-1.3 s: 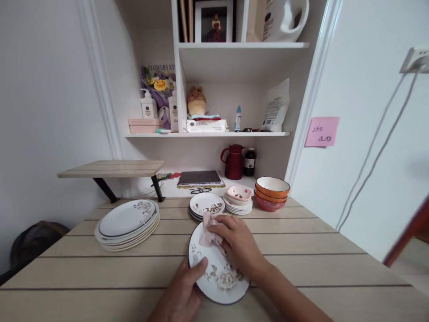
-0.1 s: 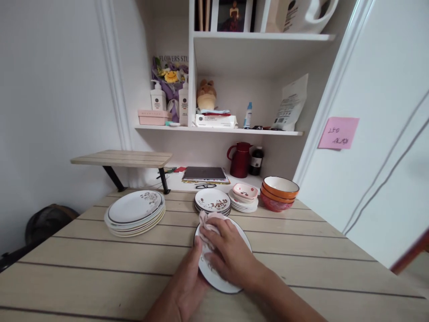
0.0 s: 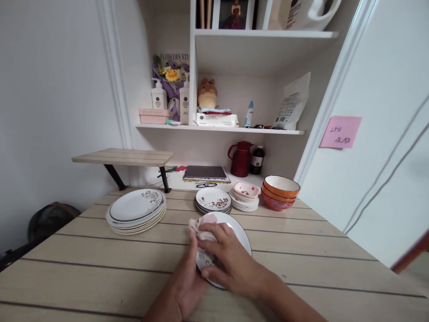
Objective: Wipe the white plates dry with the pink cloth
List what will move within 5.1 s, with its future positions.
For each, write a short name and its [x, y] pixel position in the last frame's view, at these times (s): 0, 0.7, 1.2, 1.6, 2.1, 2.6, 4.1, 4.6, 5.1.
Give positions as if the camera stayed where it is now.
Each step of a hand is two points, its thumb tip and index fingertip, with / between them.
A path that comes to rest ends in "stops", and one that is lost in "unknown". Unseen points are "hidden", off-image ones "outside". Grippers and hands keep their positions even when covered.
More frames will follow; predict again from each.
pink cloth: [203, 228] [217, 250] [209, 229] [218, 280] [225, 225] [205, 268] [219, 228] [207, 223] [219, 259]
white floral plate: [223, 250] [216, 247] [221, 250] [218, 245] [221, 248] [216, 246] [212, 242] [222, 251] [211, 243]
left hand: [197, 233]/[216, 228] [196, 235]/[212, 231] [199, 235]/[213, 229] [197, 235]/[217, 234] [208, 237]/[213, 232] [196, 233]/[214, 232] [191, 230]/[207, 226] [197, 235]/[212, 230] [188, 231]/[209, 230]
right hand: [205, 273]/[195, 246] [230, 261]/[212, 241] [217, 241]/[203, 225] [227, 285]/[212, 288] [234, 230]/[221, 219] [213, 274]/[201, 274] [229, 237]/[215, 232] [206, 253]/[199, 226] [229, 274]/[223, 285]

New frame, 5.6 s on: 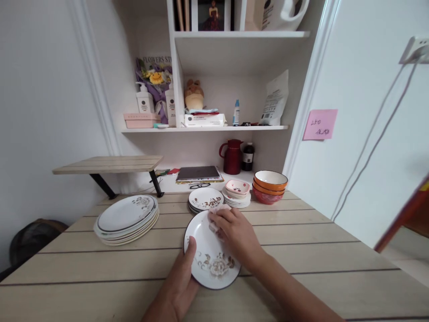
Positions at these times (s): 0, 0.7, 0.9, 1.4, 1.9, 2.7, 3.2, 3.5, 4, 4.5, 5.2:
pink cloth: [215, 221] [216, 254] [218, 227] [203, 229] [212, 250] [195, 240] [216, 215] [212, 249] [209, 225] [202, 260] [213, 226]
white floral plate: [212, 250] [205, 243] [209, 244] [217, 253] [206, 243] [215, 252] [211, 247] [199, 239] [221, 261] [204, 243] [207, 246]
left hand: [196, 238]/[205, 230] [185, 234]/[203, 229] [190, 233]/[200, 227] [190, 237]/[207, 230] [181, 234]/[203, 229] [185, 234]/[208, 229] [185, 233]/[202, 227] [181, 232]/[195, 227] [189, 235]/[211, 230] [182, 234]/[201, 228] [189, 233]/[201, 228]
right hand: [219, 229]/[208, 215] [227, 262]/[218, 273] [226, 235]/[217, 236] [207, 248]/[193, 235] [221, 269]/[218, 276] [205, 264]/[189, 260] [219, 228]/[213, 227] [222, 261]/[213, 260] [210, 238]/[201, 233] [216, 269]/[206, 266] [223, 235]/[215, 230]

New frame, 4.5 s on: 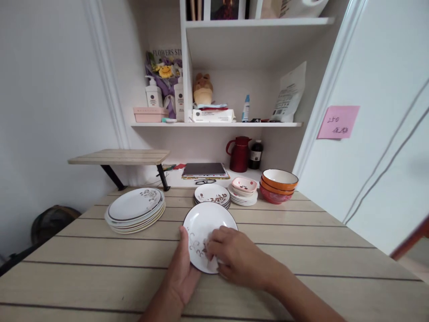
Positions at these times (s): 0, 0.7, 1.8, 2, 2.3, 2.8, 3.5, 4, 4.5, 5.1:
pink cloth: [210, 252] [221, 220] [239, 231] [235, 255] [235, 271] stops
white floral plate: [210, 237] [213, 240] [199, 231] [194, 229] [193, 228] [194, 228] [205, 231] [218, 215] [218, 196] [213, 188]
left hand: [189, 227]/[207, 222] [195, 227]/[206, 222] [185, 225]/[195, 222] [182, 225]/[192, 221] [182, 226]/[189, 221] [184, 226]/[189, 221] [196, 226]/[203, 219] [193, 225]/[193, 214] [209, 235]/[210, 218] [212, 241]/[218, 232]
right hand: [221, 263]/[211, 260] [228, 230]/[220, 226] [239, 229]/[232, 221] [244, 244]/[226, 229] [237, 220]/[226, 230] [232, 212]/[223, 216] [225, 229]/[220, 227] [234, 217]/[233, 218] [236, 207]/[236, 207] [223, 222]/[221, 219]

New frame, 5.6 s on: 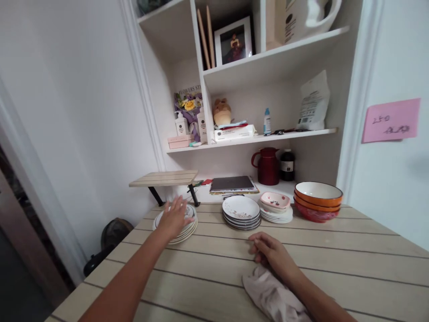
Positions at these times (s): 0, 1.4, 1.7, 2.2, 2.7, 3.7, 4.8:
pink cloth: [273, 297] [273, 297] [273, 297] [273, 297] [249, 254] [246, 236] [250, 236]
white floral plate: [178, 217] [189, 223] [249, 240] [279, 215] [274, 224] [266, 235] [275, 240]
left hand: [191, 219]/[189, 203] [190, 241]/[199, 233] [239, 258]/[252, 252] [250, 239]/[253, 222] [249, 255]/[245, 245] [241, 247]/[243, 232] [244, 252]/[239, 227]
right hand: [253, 241]/[250, 241] [253, 236]/[250, 239] [263, 225]/[247, 229] [283, 218]/[277, 214] [279, 224]/[275, 219] [272, 245]/[260, 235] [279, 261]/[265, 238]

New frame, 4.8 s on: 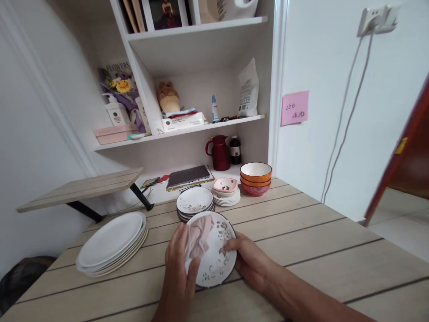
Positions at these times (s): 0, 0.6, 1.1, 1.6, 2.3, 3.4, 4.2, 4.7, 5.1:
pink cloth: [198, 236] [203, 242] [186, 239] [216, 235] [214, 242] [216, 251] [213, 246] [212, 236] [220, 231]
white floral plate: [210, 249] [206, 259] [198, 263] stops
left hand: [194, 256]/[186, 230] [188, 253]/[195, 237] [185, 246]/[180, 231] [180, 243]/[209, 238] [179, 241]/[196, 239] [189, 247]/[195, 258] [207, 259]/[215, 260] unknown
right hand: [227, 252]/[215, 231] [231, 251]/[222, 233] [236, 234]/[228, 212] [225, 222]/[219, 224] [225, 225]/[216, 220] [232, 218]/[224, 220] [225, 249]/[219, 235] [215, 252]/[216, 234] [227, 234]/[228, 231]

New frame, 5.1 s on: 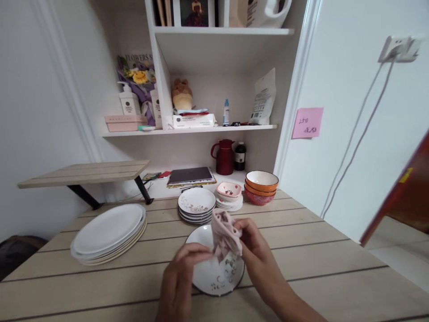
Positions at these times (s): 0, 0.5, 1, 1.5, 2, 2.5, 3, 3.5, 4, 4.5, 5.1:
pink cloth: [225, 234] [218, 253] [218, 250] [216, 248] [215, 251] [217, 250] [203, 239] [206, 243] [215, 247] [206, 240] [209, 247]
white floral plate: [214, 260] [214, 260] [212, 258] [211, 257] [210, 261] [206, 263] [209, 259] [204, 268] [212, 248] [207, 267] [213, 260]
left hand: [190, 260]/[210, 257] [188, 248]/[190, 236] [206, 265]/[201, 241] [202, 269]/[200, 240] [205, 267]/[200, 237] [221, 285]/[224, 252] [207, 259]/[209, 240] [205, 262]/[217, 245] [214, 275]/[226, 262] [211, 268]/[219, 244] [192, 242]/[200, 235]
right hand: [233, 238]/[234, 235] [233, 249]/[222, 251] [232, 243]/[241, 249] [229, 231]/[213, 231] [223, 238]/[207, 241] [225, 238]/[210, 237] [227, 233]/[208, 237] [224, 237]/[206, 238] [233, 229]/[214, 235] [227, 235]/[208, 237] [228, 230]/[208, 236]

